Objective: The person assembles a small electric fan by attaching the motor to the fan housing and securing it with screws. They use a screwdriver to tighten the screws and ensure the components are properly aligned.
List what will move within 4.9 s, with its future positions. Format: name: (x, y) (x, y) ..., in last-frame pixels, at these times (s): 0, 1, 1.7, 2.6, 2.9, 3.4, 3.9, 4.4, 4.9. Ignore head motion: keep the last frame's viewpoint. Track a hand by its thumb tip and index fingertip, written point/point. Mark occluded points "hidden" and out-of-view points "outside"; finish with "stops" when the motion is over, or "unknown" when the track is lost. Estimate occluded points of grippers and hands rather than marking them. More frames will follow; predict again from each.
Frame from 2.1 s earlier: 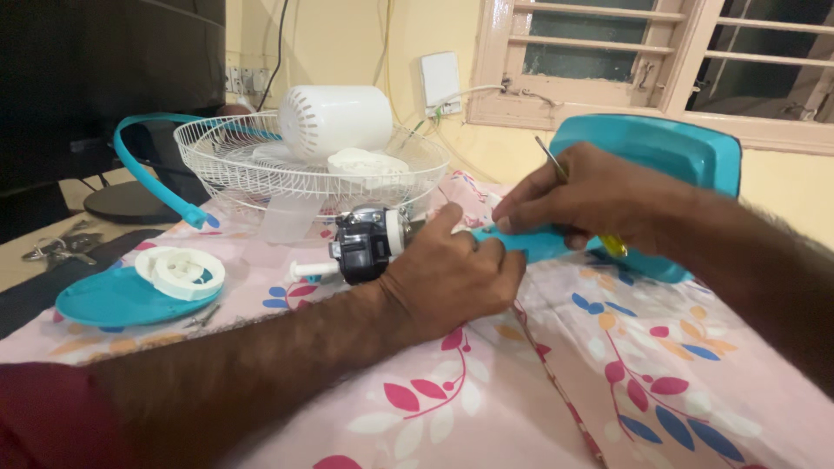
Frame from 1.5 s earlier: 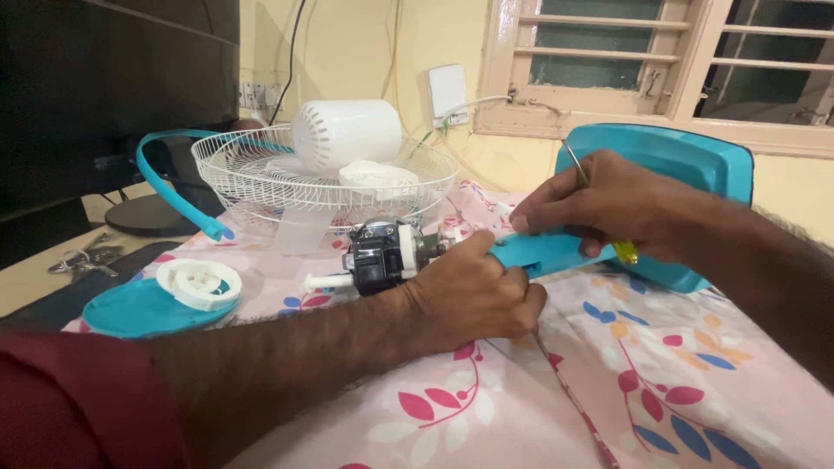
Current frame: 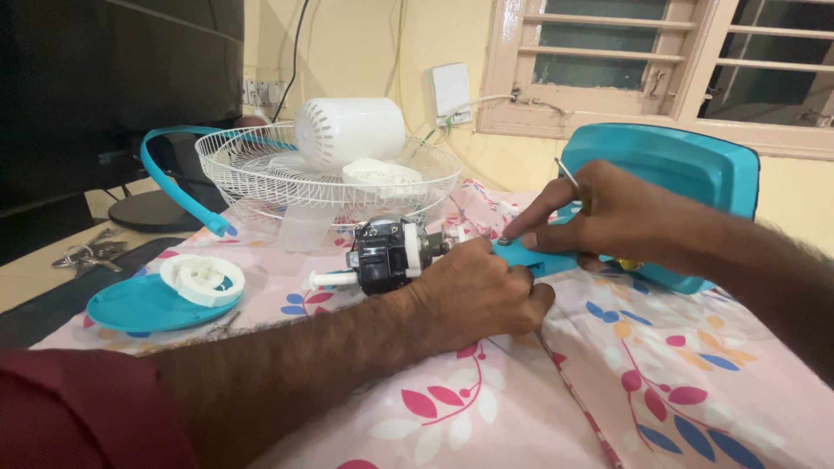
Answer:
teal fan stand with motor: (558, 261) (548, 256) (563, 244) (581, 240) (578, 238) (578, 249) (579, 251) (561, 239) (580, 223)
yellow-handled screwdriver: (605, 232) (575, 189) (589, 220) (558, 149) (549, 156) (520, 177) (518, 181) (545, 160) (622, 249)
left hand: (516, 303)/(510, 297) (515, 302)/(510, 298) (517, 303)/(518, 295) (514, 297)/(516, 294) (514, 298)/(517, 293) (514, 299)/(512, 295) (514, 297)/(511, 296) (514, 292)/(510, 291) (525, 284)/(492, 230)
right hand: (533, 247)/(522, 243) (556, 227)/(537, 220) (563, 207)/(536, 171) (558, 149)/(556, 102) (540, 165)/(538, 115) (514, 193)/(521, 214) (510, 192)/(512, 222) (538, 170)/(541, 194) (591, 268)/(583, 204)

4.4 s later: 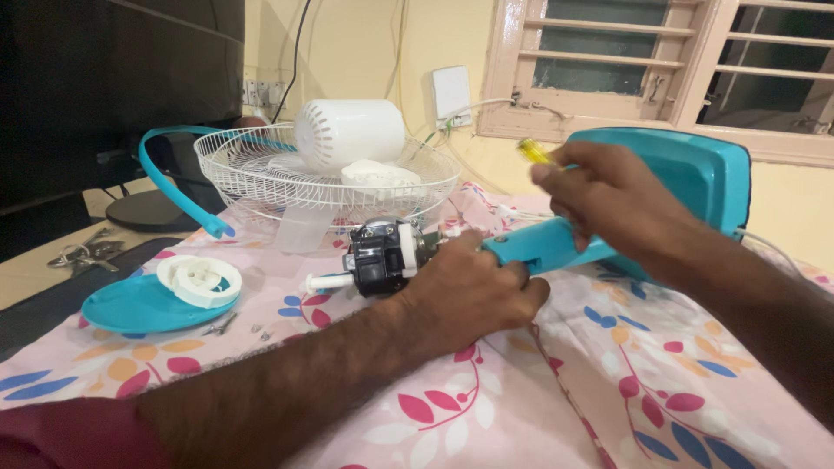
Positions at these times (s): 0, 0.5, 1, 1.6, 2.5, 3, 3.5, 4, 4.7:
teal fan stand with motor: (560, 242) (580, 227) (560, 164) (570, 156) (567, 213) (575, 191) (584, 182) (591, 178) (592, 184)
yellow-handled screwdriver: (545, 163) (621, 253) (564, 200) (584, 167) (571, 220) (554, 206) (697, 194) (646, 213) (579, 246)
left hand: (513, 295)/(509, 294) (524, 286)/(492, 232) (480, 207)/(453, 175) (496, 139)/(461, 164) (521, 215)/(503, 239) (500, 195)/(474, 222) (507, 235)/(479, 236) (502, 223)/(468, 239) (498, 221)/(479, 228)
right hand: (537, 173)/(541, 197) (590, 271)/(582, 207) (550, 197)/(547, 139) (560, 212)/(549, 114) (584, 256)/(535, 196) (566, 223)/(537, 165) (619, 201)/(623, 177) (633, 191)/(637, 202) (564, 245)/(573, 232)

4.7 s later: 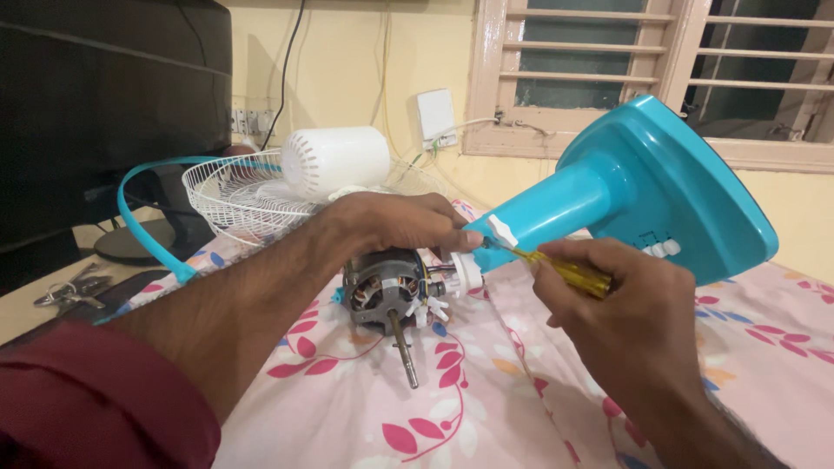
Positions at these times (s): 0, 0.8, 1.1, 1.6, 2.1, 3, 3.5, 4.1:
teal fan stand with motor: (567, 202) (564, 190) (560, 186) (558, 189) (556, 187) (560, 184) (553, 186) (549, 192)
yellow-handled screwdriver: (554, 266) (551, 241) (534, 233) (522, 243) (533, 225) (519, 237) (534, 223) (525, 230)
right hand: (539, 266)/(548, 253) (522, 237)/(540, 243) (515, 243)/(554, 216) (528, 232)/(553, 217) (517, 213)/(551, 212) (520, 213)/(551, 222) (507, 229)/(556, 247) (532, 223)/(569, 224)

